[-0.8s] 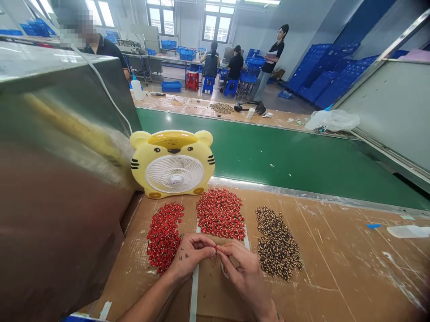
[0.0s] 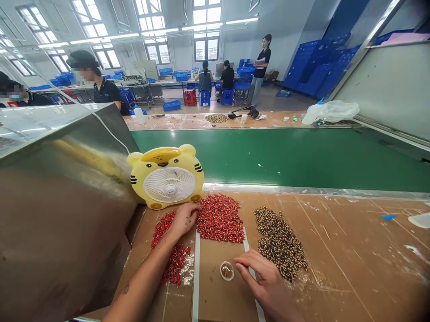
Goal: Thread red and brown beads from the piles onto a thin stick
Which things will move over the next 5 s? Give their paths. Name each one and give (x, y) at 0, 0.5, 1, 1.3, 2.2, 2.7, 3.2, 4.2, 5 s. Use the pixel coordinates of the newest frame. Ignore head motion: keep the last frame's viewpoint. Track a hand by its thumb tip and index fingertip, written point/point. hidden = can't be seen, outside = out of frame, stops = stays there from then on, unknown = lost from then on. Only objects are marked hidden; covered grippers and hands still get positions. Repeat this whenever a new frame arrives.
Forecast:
thin wooden stick: (226, 269) (226, 269) (225, 270) (225, 269) (230, 260) (224, 250) (222, 249) (222, 249) (226, 249)
left hand: (194, 212)/(202, 210) (189, 250)/(190, 254) (191, 249)/(194, 257) (194, 248)/(200, 254) (216, 250)/(217, 247) (217, 252)/(218, 248) (217, 252)/(218, 249) (217, 252)/(218, 249) (216, 248)/(217, 247)
right hand: (239, 266)/(234, 269) (227, 261)/(224, 257) (228, 271)/(230, 278) (229, 266)/(233, 276) (237, 257)/(239, 267) (232, 247)/(231, 256) (230, 247)/(229, 255) (230, 248)/(229, 256) (234, 247)/(234, 255)

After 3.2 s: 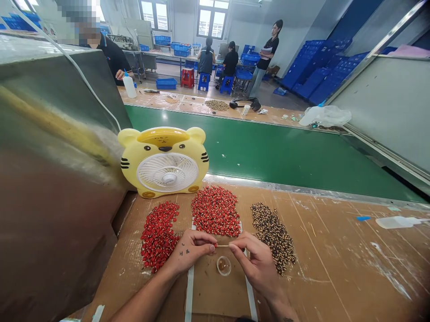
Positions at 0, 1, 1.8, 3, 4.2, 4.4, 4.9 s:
thin wooden stick: (223, 246) (223, 246) (227, 246) (233, 256) (235, 259) (235, 259) (224, 267)
left hand: (217, 249)/(217, 245) (218, 249)/(218, 245) (217, 244)/(216, 243) (215, 240)/(214, 238) stops
right hand: (233, 245)/(231, 253) (233, 246)/(231, 253) (238, 246)/(236, 253) (243, 257)/(240, 263) (244, 259)/(241, 265) (245, 259)/(242, 265) (230, 265)/(230, 272)

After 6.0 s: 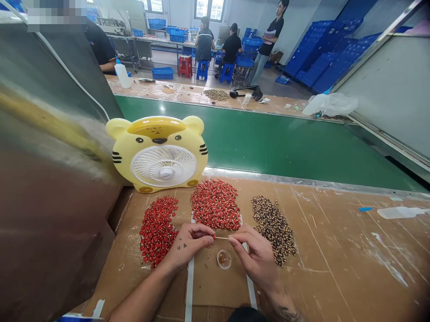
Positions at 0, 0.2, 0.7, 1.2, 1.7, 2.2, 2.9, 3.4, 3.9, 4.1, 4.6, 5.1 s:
thin wooden stick: (222, 238) (222, 238) (223, 259) stops
red bead: (214, 236) (214, 236) (213, 237) (213, 234) (213, 234) (212, 231) (210, 231) (211, 233) (209, 231) (210, 226) hidden hidden
brown and gold bead: hidden hidden hidden hidden hidden (227, 232) (211, 231) (213, 233) hidden hidden hidden hidden
left hand: (215, 239)/(215, 237) (215, 239)/(215, 237) (215, 240)/(215, 236) (214, 237)/(213, 234) (216, 237)/(214, 235) (212, 235)/(212, 231) (209, 235)/(211, 233) (210, 236)/(211, 233) (210, 235)/(210, 230) (210, 234)/(208, 218) (180, 236)/(184, 239) (177, 236)/(181, 243)
right hand: (233, 239)/(229, 243) (231, 239)/(228, 243) (233, 256)/(237, 263) (258, 226)/(254, 232) (256, 228)/(255, 235) (230, 236)/(227, 237) (213, 233)/(209, 234) (215, 237)/(212, 237) (212, 234)/(208, 236) (214, 226)/(212, 228) (206, 192)/(204, 195) (237, 231)/(234, 234)

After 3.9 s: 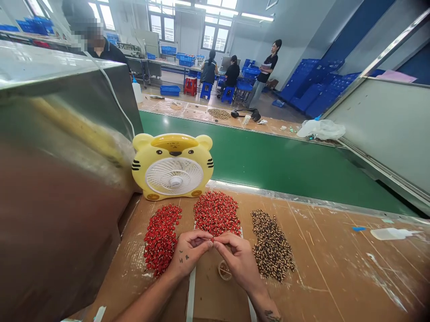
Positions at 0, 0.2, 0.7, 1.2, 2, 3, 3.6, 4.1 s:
thin wooden stick: (226, 272) (226, 272) (226, 272) (226, 272) (226, 270) (224, 269) (229, 254) (228, 251)
left hand: (213, 244)/(213, 239) (213, 242)/(212, 227) (185, 244)/(188, 247) (181, 245)/(184, 252) (203, 243)/(206, 245) (216, 248)/(215, 246) (219, 247)/(218, 245) (221, 249)/(218, 247)
right hand: (216, 242)/(212, 245) (217, 235)/(215, 238) (210, 202)/(207, 206) (239, 242)/(235, 245) (232, 267)/(231, 273) (229, 264)/(234, 277) (241, 253)/(242, 264) (238, 251)/(239, 260)

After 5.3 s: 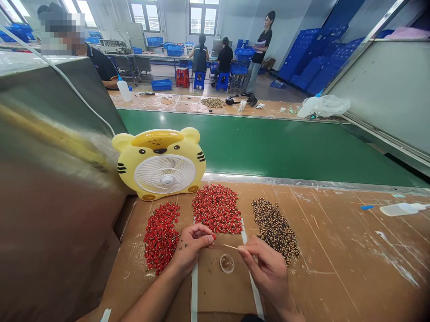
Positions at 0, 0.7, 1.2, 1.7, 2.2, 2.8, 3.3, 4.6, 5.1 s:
thin wooden stick: (230, 247) (228, 263) stops
brown and gold bead: hidden hidden hidden (244, 231) (220, 242) (218, 243) hidden hidden hidden
left hand: (216, 238)/(213, 235) (217, 241)/(214, 237) (216, 242)/(215, 240) (217, 242)/(216, 239) (218, 244)/(217, 241) (218, 244)/(219, 241) (216, 240)/(217, 239) (213, 234)/(217, 234) (190, 224)/(197, 224)
right hand: (243, 250)/(241, 258) (261, 221)/(256, 223) (263, 221)/(257, 224) (247, 233)/(243, 236) (225, 244)/(223, 250) (224, 244)/(221, 250) (221, 244)/(218, 246) (226, 240)/(222, 235) (250, 254)/(244, 253)

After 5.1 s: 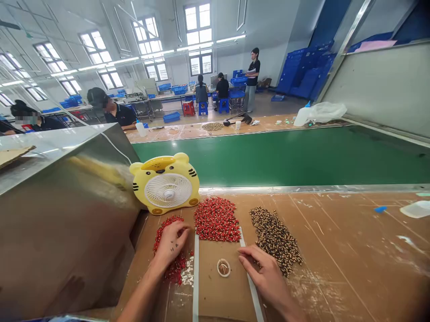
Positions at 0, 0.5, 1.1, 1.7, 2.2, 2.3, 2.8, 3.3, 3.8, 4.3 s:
thin wooden stick: (224, 267) (224, 267) (223, 266) (222, 267) (220, 247) (217, 245) (214, 246) (214, 246) (223, 263) (221, 264)
left hand: (189, 231)/(195, 231) (190, 254)/(196, 258) (201, 249)/(206, 253) (210, 248)/(210, 245) stops
right hand: (240, 256)/(237, 256) (223, 256)/(221, 256) (229, 264)/(232, 273) (228, 263)/(232, 273) (230, 245)/(231, 253) (227, 243)/(228, 252) (223, 245)/(224, 253) (225, 247)/(225, 254) (229, 260)/(232, 265) (259, 230)/(256, 236)

